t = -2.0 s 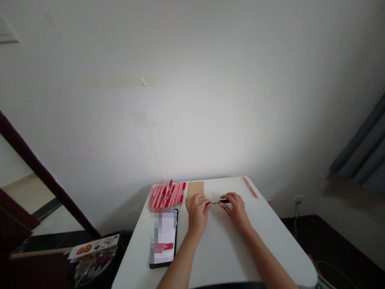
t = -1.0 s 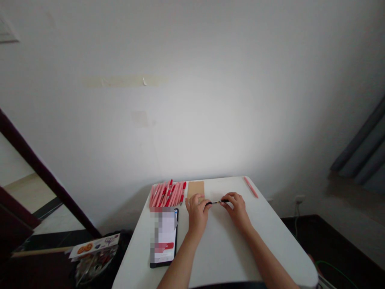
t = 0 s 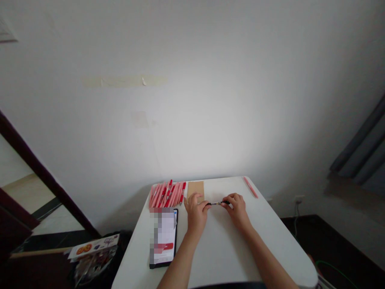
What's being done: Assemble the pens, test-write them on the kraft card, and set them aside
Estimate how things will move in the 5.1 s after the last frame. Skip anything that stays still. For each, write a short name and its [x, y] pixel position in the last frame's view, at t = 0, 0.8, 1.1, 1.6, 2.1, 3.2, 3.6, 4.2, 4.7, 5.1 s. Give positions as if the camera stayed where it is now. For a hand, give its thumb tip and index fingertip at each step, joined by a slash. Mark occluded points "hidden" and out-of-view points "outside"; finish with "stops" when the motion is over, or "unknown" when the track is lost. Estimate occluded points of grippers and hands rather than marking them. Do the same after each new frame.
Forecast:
black pen: [217, 203] [218, 200] [218, 200] [218, 201] [231, 198] [237, 202] stops
left hand: [208, 206]/[209, 204] [205, 204]/[206, 201] [204, 203]/[205, 200] [204, 204]/[205, 200] [216, 211]/[214, 202] stops
right hand: [222, 202]/[222, 202] [225, 199]/[225, 198] [223, 200]/[224, 199] [223, 201]/[225, 200] [238, 193]/[238, 192] [249, 192]/[246, 199] [250, 192]/[245, 198] [250, 194]/[247, 200] [248, 194]/[247, 201] [252, 194]/[247, 200]

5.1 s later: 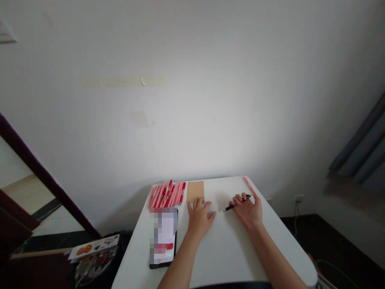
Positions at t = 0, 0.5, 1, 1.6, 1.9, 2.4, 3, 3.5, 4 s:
black pen: [237, 203] [238, 203] [237, 201] [235, 196] [233, 195] [231, 197] [233, 199] stops
kraft card: [196, 191] [196, 191] [196, 192] [201, 193] [207, 197] [210, 199] [215, 204] [220, 212] [224, 213]
left hand: [214, 213]/[211, 204] [214, 213]/[211, 204] [207, 207]/[206, 199] [206, 207]/[205, 200] [206, 207]/[209, 205] [207, 208]/[207, 201] [210, 210]/[210, 204] [211, 211]/[211, 205] [213, 213]/[213, 206]
right hand: [252, 193]/[247, 199] [250, 195]/[248, 201] [249, 193]/[244, 194] [236, 193]/[235, 190] [234, 193]/[234, 193] [226, 198]/[228, 194] stops

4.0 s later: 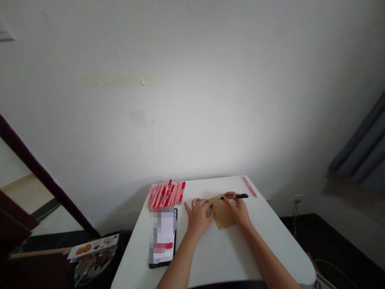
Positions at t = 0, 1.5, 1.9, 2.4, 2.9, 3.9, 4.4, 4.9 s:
black pen: [233, 197] [222, 194] [222, 194] [222, 193] [224, 193] [231, 191] [229, 193] [228, 194]
kraft card: [224, 212] [223, 212] [223, 212] [223, 212] [223, 212] [223, 212] [217, 207] [215, 204]
left hand: [212, 213]/[212, 206] [213, 212]/[208, 200] [214, 213]/[208, 200] [213, 212]/[207, 200] [213, 211]/[207, 200] [214, 212]/[207, 200] [206, 207]/[205, 200] [212, 212]/[207, 202]
right hand: [225, 197]/[225, 195] [215, 197]/[215, 197] [215, 197]/[214, 198] [216, 197]/[215, 197] [217, 196]/[216, 197] [223, 191]/[222, 191] [223, 194]/[222, 194] [221, 194]/[220, 194]

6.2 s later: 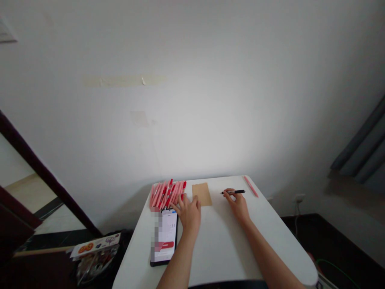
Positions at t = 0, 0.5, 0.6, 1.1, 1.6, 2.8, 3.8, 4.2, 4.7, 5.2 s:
black pen: [233, 192] [236, 192] [235, 193] [236, 197] [235, 196] [224, 196] [224, 199] [226, 198] [230, 194] [237, 189]
left hand: [198, 202]/[197, 197] [203, 204]/[202, 197] [204, 205]/[203, 198] [205, 206]/[204, 200] [205, 207]/[204, 200] [206, 207]/[205, 201] [213, 206]/[214, 197] [218, 199]/[221, 195] [224, 194]/[225, 187] [231, 190]/[233, 182]
right hand: [225, 192]/[225, 192] [228, 193]/[230, 188] [229, 194]/[230, 186] [247, 186]/[241, 200] [246, 185]/[239, 199] [225, 197]/[220, 193] [231, 203]/[226, 197] [236, 204]/[230, 201] [238, 199]/[234, 197] [243, 195]/[240, 194]

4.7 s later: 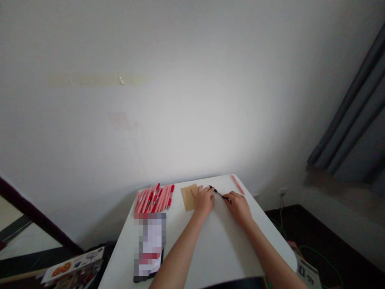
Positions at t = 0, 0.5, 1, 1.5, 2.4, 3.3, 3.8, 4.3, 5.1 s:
black pen: [220, 194] [225, 189] [231, 186] [232, 187] [234, 184] stops
left hand: [213, 196]/[215, 188] [220, 191]/[222, 182] [226, 187]/[228, 179] [227, 187]/[229, 179] [230, 188]/[231, 182] [231, 188]/[233, 182] [231, 188]/[233, 182] [230, 187]/[231, 182] [209, 198]/[204, 192]
right hand: [227, 199]/[223, 197] [231, 194]/[229, 194] [236, 191]/[234, 191] [238, 195]/[234, 191] [240, 193]/[238, 192] [243, 193]/[241, 193] [243, 192]/[241, 193] [244, 193]/[241, 193] [227, 195]/[224, 194]

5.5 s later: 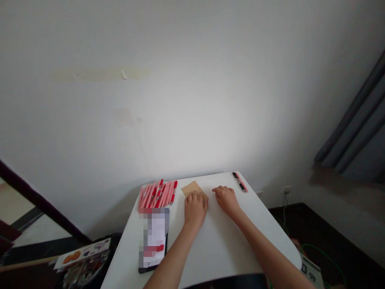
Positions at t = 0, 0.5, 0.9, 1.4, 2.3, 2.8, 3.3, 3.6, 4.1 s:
red pen: [174, 193] [174, 193] [174, 193] [174, 193] [178, 192] [179, 193] [187, 189] [201, 190] [208, 195]
left hand: [206, 200]/[202, 195] [207, 201]/[205, 193] [207, 201]/[205, 194] [198, 198]/[196, 192] [190, 197]/[183, 192] [179, 199]/[179, 194] [184, 196]/[186, 188] [191, 197]/[195, 188] [198, 199]/[203, 190]
right hand: [218, 194]/[212, 192] [214, 198]/[211, 196] [211, 202]/[207, 198] [213, 201]/[208, 197] [217, 196]/[212, 193] [218, 197]/[212, 195] [218, 197]/[213, 192] [219, 194]/[214, 188] [217, 195]/[214, 192]

